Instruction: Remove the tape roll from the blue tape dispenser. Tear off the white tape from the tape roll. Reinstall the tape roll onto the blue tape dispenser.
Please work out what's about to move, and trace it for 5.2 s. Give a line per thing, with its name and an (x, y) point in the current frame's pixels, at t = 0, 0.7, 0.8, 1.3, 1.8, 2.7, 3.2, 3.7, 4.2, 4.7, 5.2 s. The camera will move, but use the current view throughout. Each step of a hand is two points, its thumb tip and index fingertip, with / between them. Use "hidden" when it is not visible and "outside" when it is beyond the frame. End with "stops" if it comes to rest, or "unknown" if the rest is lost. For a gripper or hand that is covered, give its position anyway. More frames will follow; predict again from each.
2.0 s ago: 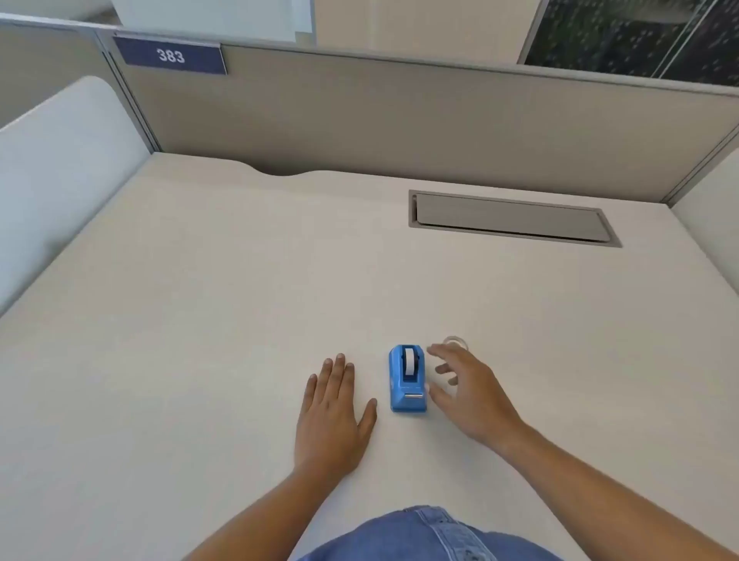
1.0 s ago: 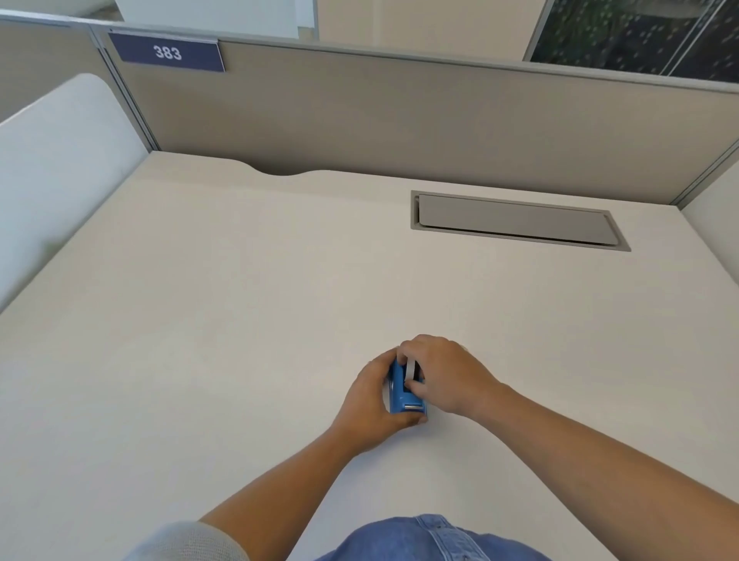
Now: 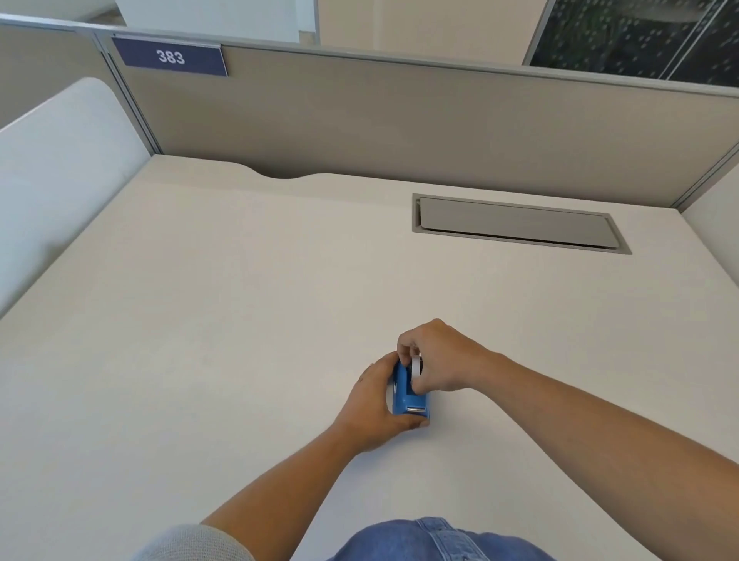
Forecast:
white tape roll: (416, 364) (422, 367) (433, 374) (440, 412) (456, 424) (459, 427) (462, 417) (457, 400) (480, 377) (471, 387) (472, 386)
black tape spindle: hidden hidden (426, 374) (443, 412) (449, 417) (455, 413) (445, 391) (434, 387) (426, 374) (414, 368) (419, 361)
left hand: (431, 420)/(410, 357) (431, 429)/(408, 355) (426, 427)/(391, 344) (441, 422)/(431, 401) (442, 421)/(444, 405) (465, 437)/(445, 395) (448, 402)/(456, 370) (458, 397)/(439, 376) (440, 386)/(424, 368) (419, 381)/(410, 360) (423, 376)/(419, 353)
right hand: (423, 387)/(410, 369) (426, 380)/(412, 368) (434, 388)/(423, 377) (428, 430)/(430, 376) (445, 446)/(457, 402) (442, 429)/(444, 395) (452, 404)/(458, 386) (454, 400)/(446, 365) (474, 390)/(475, 357) (468, 402)/(472, 369) (451, 371)/(457, 339)

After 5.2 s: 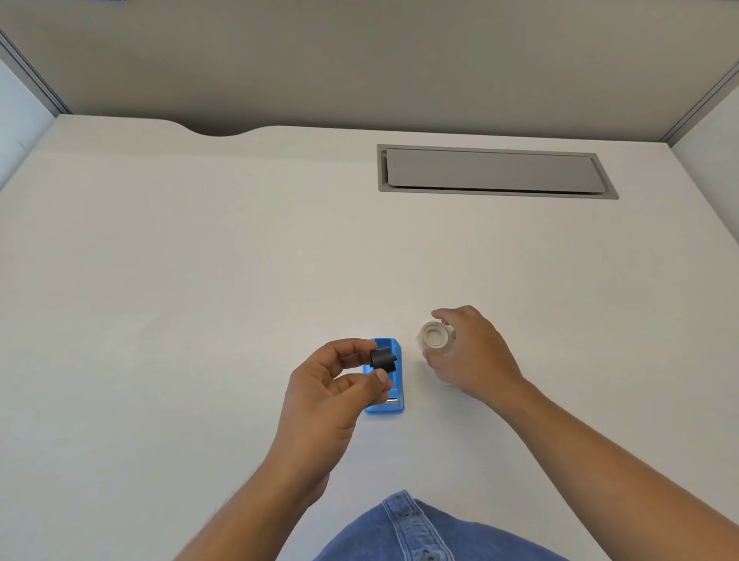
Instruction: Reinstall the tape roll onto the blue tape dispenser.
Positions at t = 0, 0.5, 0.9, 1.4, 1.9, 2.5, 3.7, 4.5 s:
clear tape roll: (434, 337) (417, 335) (431, 474) outside outside (406, 546) (389, 433) (385, 350)
black tape spindle: (383, 360) (371, 364) (386, 406) (401, 459) (402, 450) (393, 416) (404, 404) (392, 349)
left hand: (389, 376)/(382, 351) (369, 379)/(367, 355) (380, 424)/(379, 390) (397, 490)/(397, 434) (400, 462)/(398, 414) (381, 421)/(392, 414) (381, 405)/(389, 407) (373, 346)/(376, 346)
right hand: (427, 350)/(433, 314) (411, 342)/(407, 317) (421, 424)/(416, 391) (423, 488)/(424, 440) (407, 480)/(408, 430) (402, 449)/(402, 406) (415, 402)/(408, 406) (402, 353)/(398, 351)

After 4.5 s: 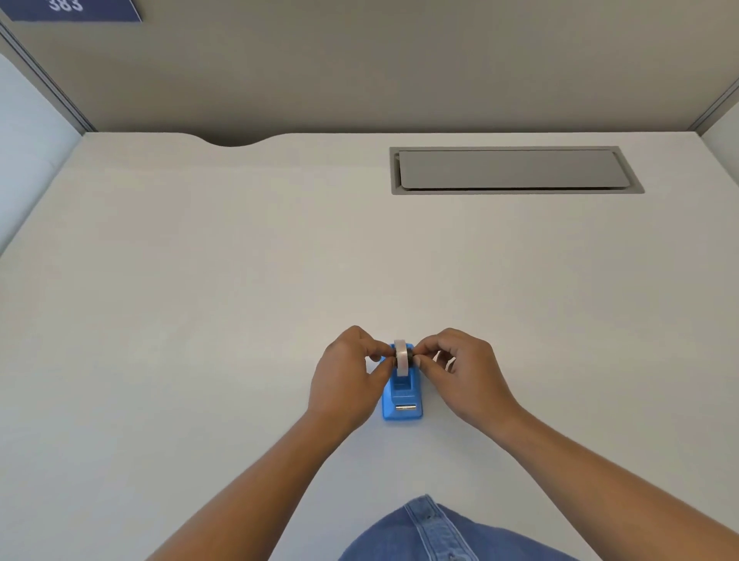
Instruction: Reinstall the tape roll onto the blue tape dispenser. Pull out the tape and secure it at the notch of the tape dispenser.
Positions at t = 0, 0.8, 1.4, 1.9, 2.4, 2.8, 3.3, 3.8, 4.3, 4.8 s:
left hand: (390, 352)/(393, 352) (410, 422)/(388, 342) (407, 413)/(389, 345) (407, 411)/(388, 343) (409, 415)/(396, 337) (403, 414)/(396, 346) stops
right hand: (419, 359)/(415, 357) (416, 373)/(405, 347) (404, 361)/(399, 348) (408, 361)/(402, 353) (416, 375)/(406, 355) (394, 368)/(390, 358) (399, 346)/(400, 355) (411, 395)/(412, 407) (401, 435)/(404, 435) (407, 439)/(409, 438)

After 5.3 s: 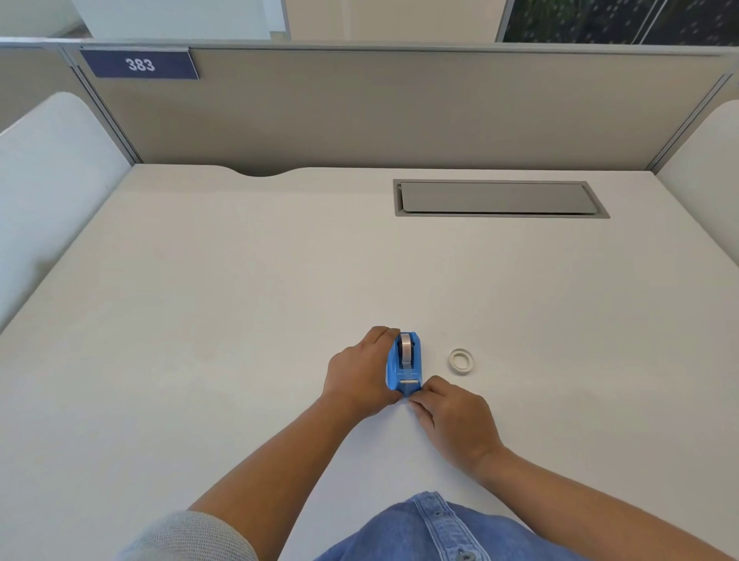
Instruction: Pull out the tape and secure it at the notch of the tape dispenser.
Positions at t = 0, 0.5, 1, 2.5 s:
left hand: (411, 388)/(396, 328) (410, 389)/(396, 328) (407, 390)/(396, 330) (383, 390)/(368, 361)
right hand: (414, 410)/(415, 404) (410, 392)/(418, 381) (410, 393)/(423, 395) (437, 404)/(438, 380)

